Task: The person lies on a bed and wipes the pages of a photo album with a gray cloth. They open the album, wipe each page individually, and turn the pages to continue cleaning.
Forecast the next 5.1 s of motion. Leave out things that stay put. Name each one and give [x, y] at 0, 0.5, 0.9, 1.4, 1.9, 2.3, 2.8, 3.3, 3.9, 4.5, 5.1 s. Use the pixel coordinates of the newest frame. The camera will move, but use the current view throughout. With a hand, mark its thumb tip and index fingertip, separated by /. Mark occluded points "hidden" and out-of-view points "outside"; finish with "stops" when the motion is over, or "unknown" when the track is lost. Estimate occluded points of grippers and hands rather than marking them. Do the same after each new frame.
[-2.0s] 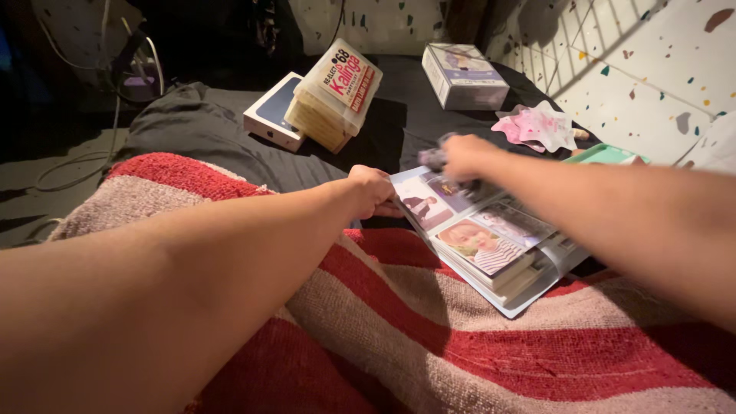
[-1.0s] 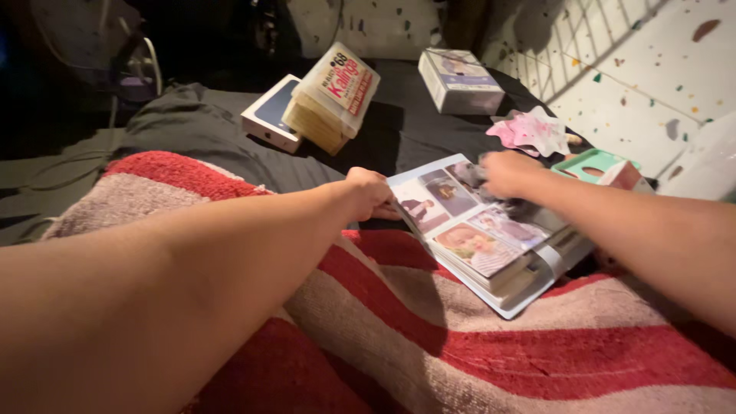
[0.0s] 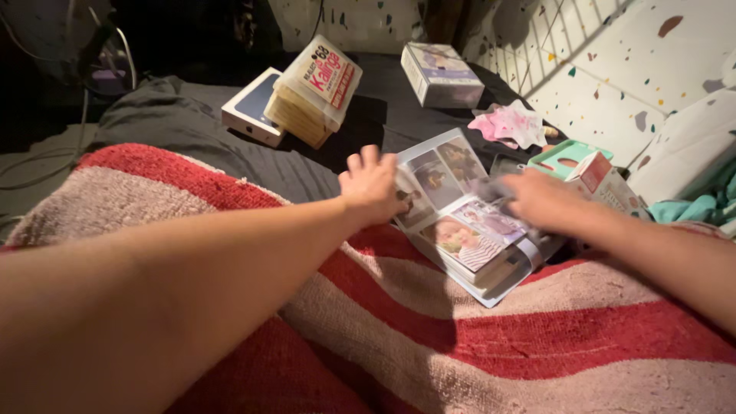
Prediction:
gray cloth: [506, 200] [508, 224] [467, 246] [453, 235] [456, 219] [456, 259] [458, 276] [459, 247] [444, 234] [439, 231] [439, 245]
left hand: [404, 207]/[392, 165] [415, 247]/[407, 188] [417, 241]/[409, 187] [419, 247]/[408, 192] [423, 246]/[407, 189] [423, 246]/[405, 183] [418, 233]/[408, 185] [418, 240]/[412, 191] [413, 248]/[400, 180] [416, 247]/[404, 181] [414, 253]/[408, 182]
right hand: [509, 211]/[491, 198] [505, 225]/[475, 206] [462, 244]/[440, 215] [451, 236]/[434, 212] [458, 226]/[449, 208] [456, 242]/[442, 229] [453, 259]/[437, 243] [455, 232]/[439, 214] [416, 220]/[409, 208] [429, 214]/[422, 204] [418, 228]/[407, 215]

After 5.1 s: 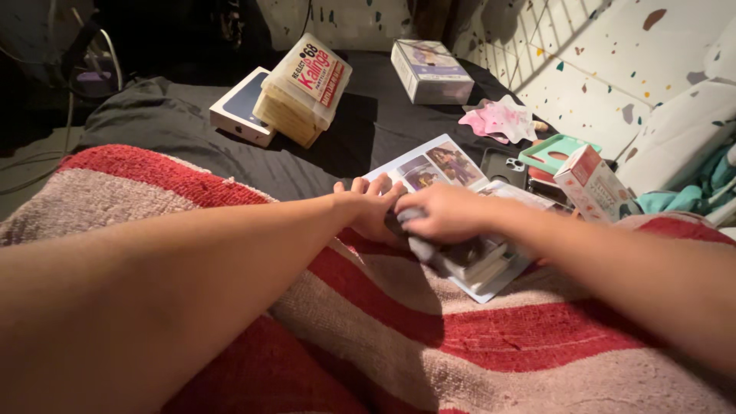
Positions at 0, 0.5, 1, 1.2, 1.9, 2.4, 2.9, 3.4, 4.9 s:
gray cloth: [431, 246] [438, 246] [444, 248] [479, 208] [512, 224] [519, 227] [544, 223] [555, 178] [461, 208]
left hand: [407, 255]/[400, 184] [410, 252]/[402, 186] [413, 252]/[403, 185] [412, 252]/[402, 188] [420, 249]/[406, 189] [418, 259]/[405, 188] [423, 251]/[409, 187] [440, 242]/[426, 183] [373, 185]/[376, 183]
right hand: [411, 229]/[400, 217] [415, 224]/[405, 212] [427, 228]/[412, 215] [460, 204]/[447, 182] [499, 216]/[483, 198] [510, 212]/[511, 209] [526, 206]/[523, 187] [540, 155]/[535, 161] [440, 186]/[435, 178]

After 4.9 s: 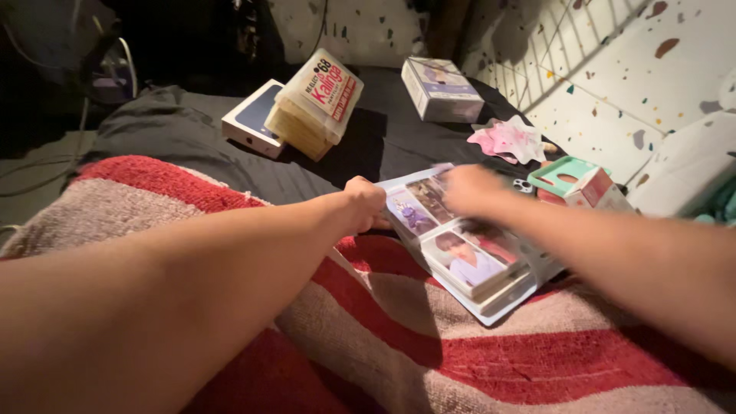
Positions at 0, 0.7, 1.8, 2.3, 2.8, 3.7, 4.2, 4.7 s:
gray cloth: [471, 221] [423, 237] [424, 207] [416, 193] [425, 219] [440, 211] [447, 222] [522, 230]
left hand: [383, 194]/[386, 193] [390, 200]/[391, 199] [379, 190]/[383, 192] [388, 195]/[391, 197] [388, 195]/[389, 197] [410, 219]/[380, 189] [402, 225]/[381, 200] [413, 230]/[385, 190]
right hand: [451, 197]/[446, 189] [417, 225]/[404, 208] [432, 207]/[415, 192] [427, 204]/[405, 189] [440, 228]/[421, 208] [440, 207]/[419, 186] [435, 211]/[422, 199] [501, 212]/[482, 202]

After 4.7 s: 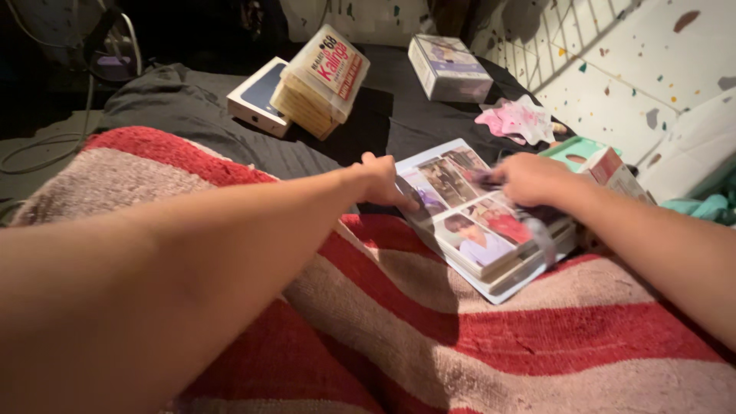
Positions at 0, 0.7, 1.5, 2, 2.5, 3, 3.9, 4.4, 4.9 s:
gray cloth: [523, 210] [505, 206] [434, 253] [451, 235] [500, 211] [484, 193] [514, 227] [518, 232] [496, 251]
left hand: [414, 211]/[385, 171] [401, 185]/[379, 172] [398, 182]/[376, 173] [399, 182]/[379, 180] [384, 182]/[375, 180] [385, 181]/[375, 177] [382, 174]/[378, 179] [381, 172]/[379, 179] [394, 170]/[376, 178]
right hand: [502, 193]/[483, 183] [477, 189]/[481, 184] [419, 224]/[423, 216] [429, 216]/[435, 213] [473, 185]/[481, 177] [453, 172]/[448, 163] [492, 221]/[466, 204] [494, 224]/[471, 207] [467, 238]/[444, 219]

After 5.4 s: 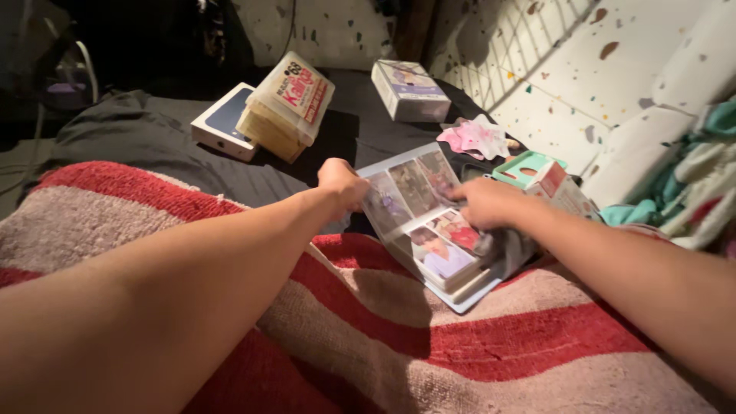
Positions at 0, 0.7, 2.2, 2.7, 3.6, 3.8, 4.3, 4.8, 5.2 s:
gray cloth: [500, 241] [452, 207] [397, 221] [404, 230] [463, 210] [411, 232] [418, 229] [505, 226] [506, 239]
left hand: [367, 187]/[360, 185] [345, 175]/[368, 184] [362, 189]/[359, 193] [366, 191]/[364, 192] [367, 195]/[365, 194] [369, 191]/[364, 194] [369, 194]/[367, 192] [363, 196]/[364, 179] [374, 214]/[380, 205]
right hand: [464, 212]/[445, 190] [428, 187]/[423, 179] [377, 212]/[364, 187] [397, 211]/[375, 194] [432, 193]/[429, 182] [393, 211]/[372, 192] [401, 210]/[379, 191] [483, 221]/[462, 205] [495, 224]/[467, 211]

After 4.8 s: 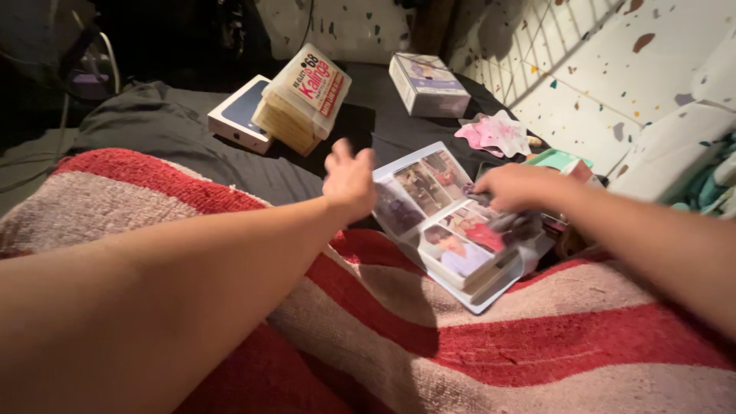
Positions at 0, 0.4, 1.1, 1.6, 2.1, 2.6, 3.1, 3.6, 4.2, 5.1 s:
gray cloth: [512, 220] [512, 233] [491, 241] [507, 237] [523, 239] [532, 218] [535, 198] [578, 187] [573, 188] [547, 240]
left hand: [367, 187]/[368, 170] [377, 206]/[384, 196] [394, 234]/[385, 194] [393, 233]/[385, 192] [398, 233]/[377, 180] [397, 230]/[381, 175] [404, 244]/[436, 193] [421, 267]/[439, 217] [418, 192]/[415, 192] [398, 188]/[380, 177]
right hand: [489, 213]/[468, 197] [501, 217]/[472, 204] [471, 230]/[441, 205] [487, 211]/[460, 196] [497, 211]/[491, 202] [501, 198]/[482, 182] [520, 182]/[500, 166] [565, 161]/[556, 149] [560, 155]/[548, 139] [501, 222]/[494, 214]

